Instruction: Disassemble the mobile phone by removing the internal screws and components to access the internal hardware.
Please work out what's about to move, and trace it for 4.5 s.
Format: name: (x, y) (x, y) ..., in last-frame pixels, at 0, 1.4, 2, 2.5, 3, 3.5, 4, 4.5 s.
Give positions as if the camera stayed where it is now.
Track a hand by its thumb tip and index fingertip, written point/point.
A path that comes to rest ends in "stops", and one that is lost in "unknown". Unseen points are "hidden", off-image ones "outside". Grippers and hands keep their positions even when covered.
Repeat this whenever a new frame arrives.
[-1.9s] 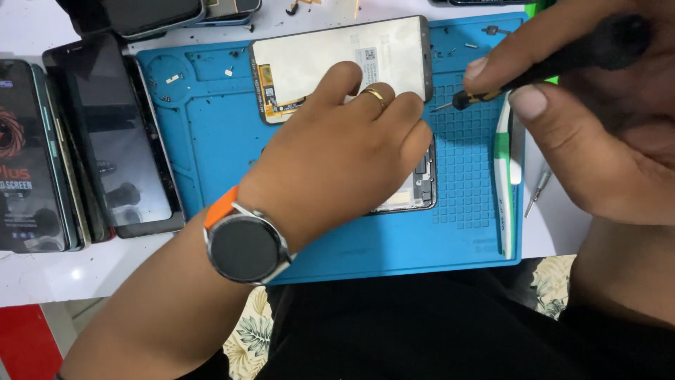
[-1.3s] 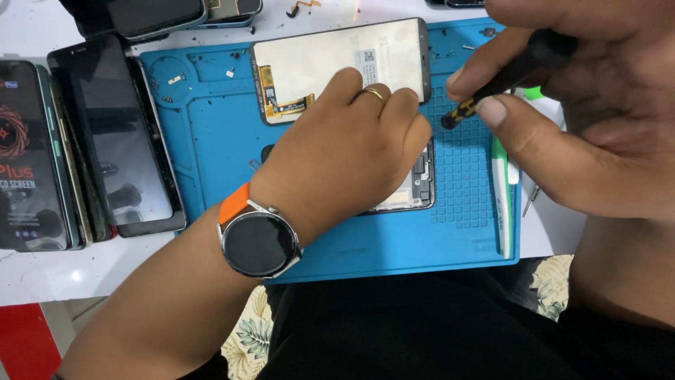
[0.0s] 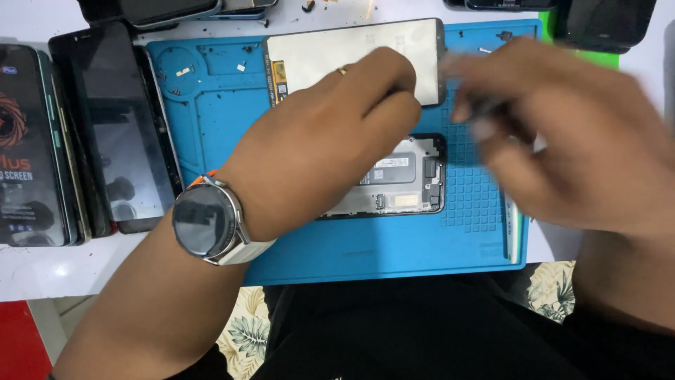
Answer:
black precision screwdriver: (496, 114) (420, 131) (513, 56) (504, 58) (471, 54) (574, 64) (530, 101) (528, 106)
white-backed phone display panel: (354, 66) (354, 66) (353, 69) (347, 70) (314, 67) stops
left hand: (354, 119)/(389, 113) (342, 143)/(338, 163) (372, 130)/(373, 84) (352, 122)/(362, 50) (313, 108)/(329, 49) (355, 148)/(344, 125) (303, 133)/(309, 153) (312, 137)/(310, 153)
right hand: (492, 114)/(450, 68) (437, 152)/(443, 128) (477, 66)/(488, 51) (474, 67)/(487, 47) (443, 57)/(452, 38) (613, 28)/(538, 31) (496, 118)/(529, 24) (487, 126)/(484, 83)

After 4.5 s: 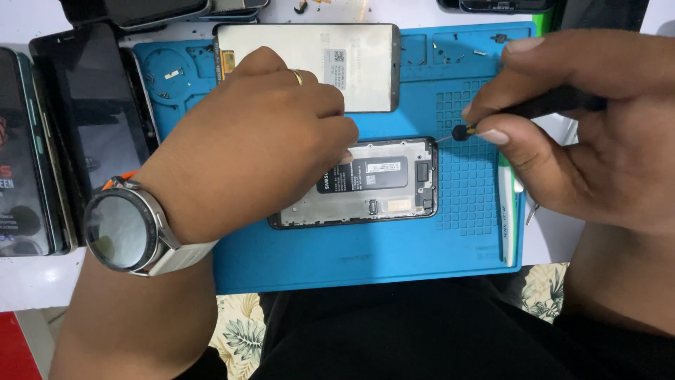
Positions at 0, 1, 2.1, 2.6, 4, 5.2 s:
black precision screwdriver: (525, 111) hidden hidden hidden (466, 141) (552, 81)
right hand: (485, 131)/(481, 87) (515, 159)/(456, 167) (506, 165)/(471, 138) (518, 181)/(446, 179) (499, 165)/(469, 158) (523, 109)/outside

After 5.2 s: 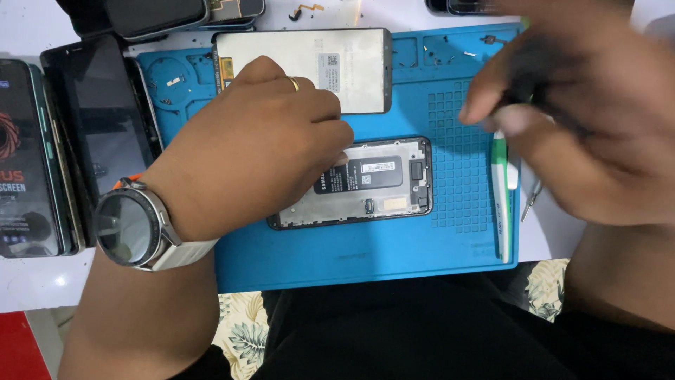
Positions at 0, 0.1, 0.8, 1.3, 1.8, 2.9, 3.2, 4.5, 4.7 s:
black precision screwdriver: (530, 80) (454, 125) (413, 142) (427, 99) (439, 71) (514, 111) (509, 118) (482, 177) (486, 178)
left hand: (305, 147)/(306, 162) (309, 146)/(305, 161) (307, 147)/(302, 164) (313, 149)/(308, 166) (305, 145)/(303, 168) (333, 149)/(304, 159) (338, 150)/(306, 156) (315, 149)/(304, 161) (313, 148)/(302, 162)
right hand: (506, 108)/(486, 1) (451, 148)/(435, 113) (434, 152)/(443, 138) (448, 104)/(434, 87) (450, 78)/(431, 48) (470, 139)/(501, 37) (471, 151)/(489, 56) (459, 211)/(447, 194) (470, 223)/(448, 204)

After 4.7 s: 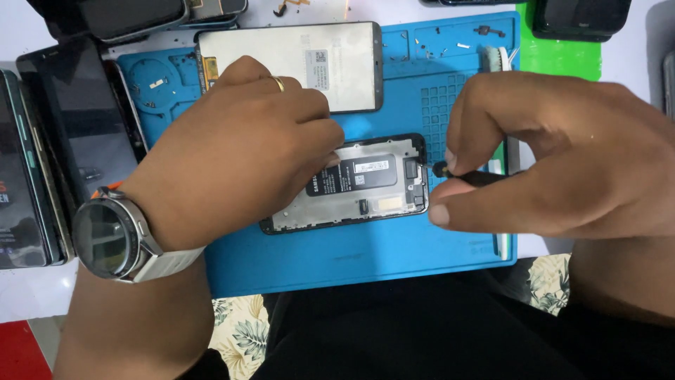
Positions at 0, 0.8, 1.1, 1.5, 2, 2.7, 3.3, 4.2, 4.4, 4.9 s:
black precision screwdriver: (479, 178) (469, 173) (484, 187) (484, 175) (481, 185) (478, 185) (469, 175) (558, 128) (464, 138) (423, 173)
right hand: (464, 224)/(440, 206) (440, 200)/(460, 161) (488, 213)/(433, 222) (491, 195)/(441, 208) (489, 211)/(438, 216) (490, 214)/(435, 225) (471, 211)/(431, 207) (531, 156)/(580, 5) (460, 168)/(423, 103) (456, 163)/(440, 159)

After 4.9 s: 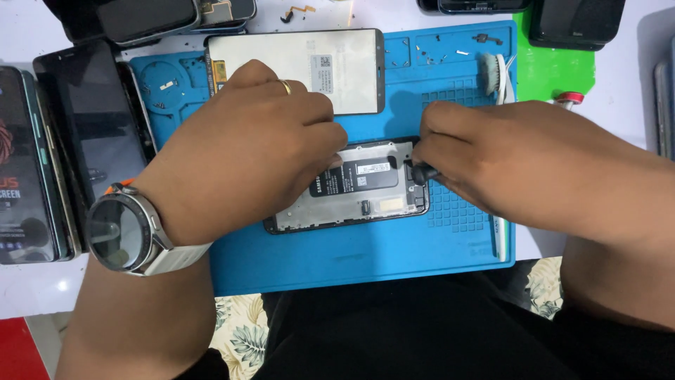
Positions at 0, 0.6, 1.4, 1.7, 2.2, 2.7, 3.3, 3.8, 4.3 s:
black precision screwdriver: (424, 173) (444, 119) (472, 44) (527, 106) (498, 136) (477, 159) (497, 213) (485, 206) (484, 198)
left hand: (304, 149)/(298, 162) (303, 152)/(301, 163) (301, 150)/(300, 164) (306, 150)/(298, 165) (309, 150)/(296, 163) (305, 150)/(296, 164) (317, 148)/(297, 162) (321, 146)/(297, 160) (313, 148)/(299, 160)
right hand: (457, 163)/(441, 159) (461, 110)/(453, 128) (441, 42)/(435, 19) (480, 124)/(449, 115) (486, 165)/(470, 79) (476, 189)/(449, 147) (461, 260)/(457, 227) (468, 242)/(443, 238) (484, 246)/(443, 230)

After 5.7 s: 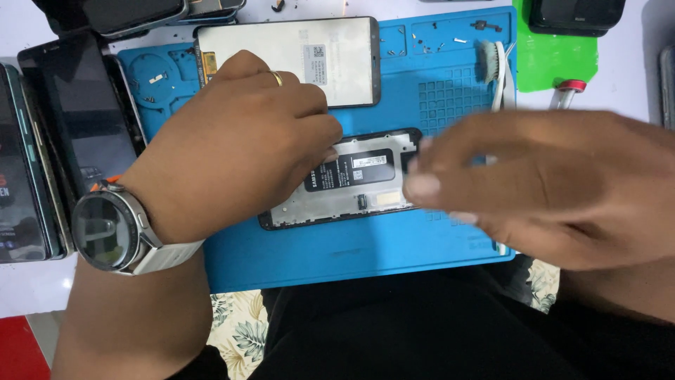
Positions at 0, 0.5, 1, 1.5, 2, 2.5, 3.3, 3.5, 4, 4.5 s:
black precision screwdriver: hidden hidden hidden hidden (438, 180) (411, 186) (410, 184) (411, 181) (453, 77) (454, 34)
right hand: (487, 217)/(424, 191) (502, 225)/(427, 213) (504, 204)/(439, 181) (499, 183)/(443, 170) (448, 193)/(432, 168) (437, 192)/(442, 174) (432, 188)/(444, 174) (432, 181)/(442, 168) (444, 88)/(432, 62) (440, 33)/(418, 15)

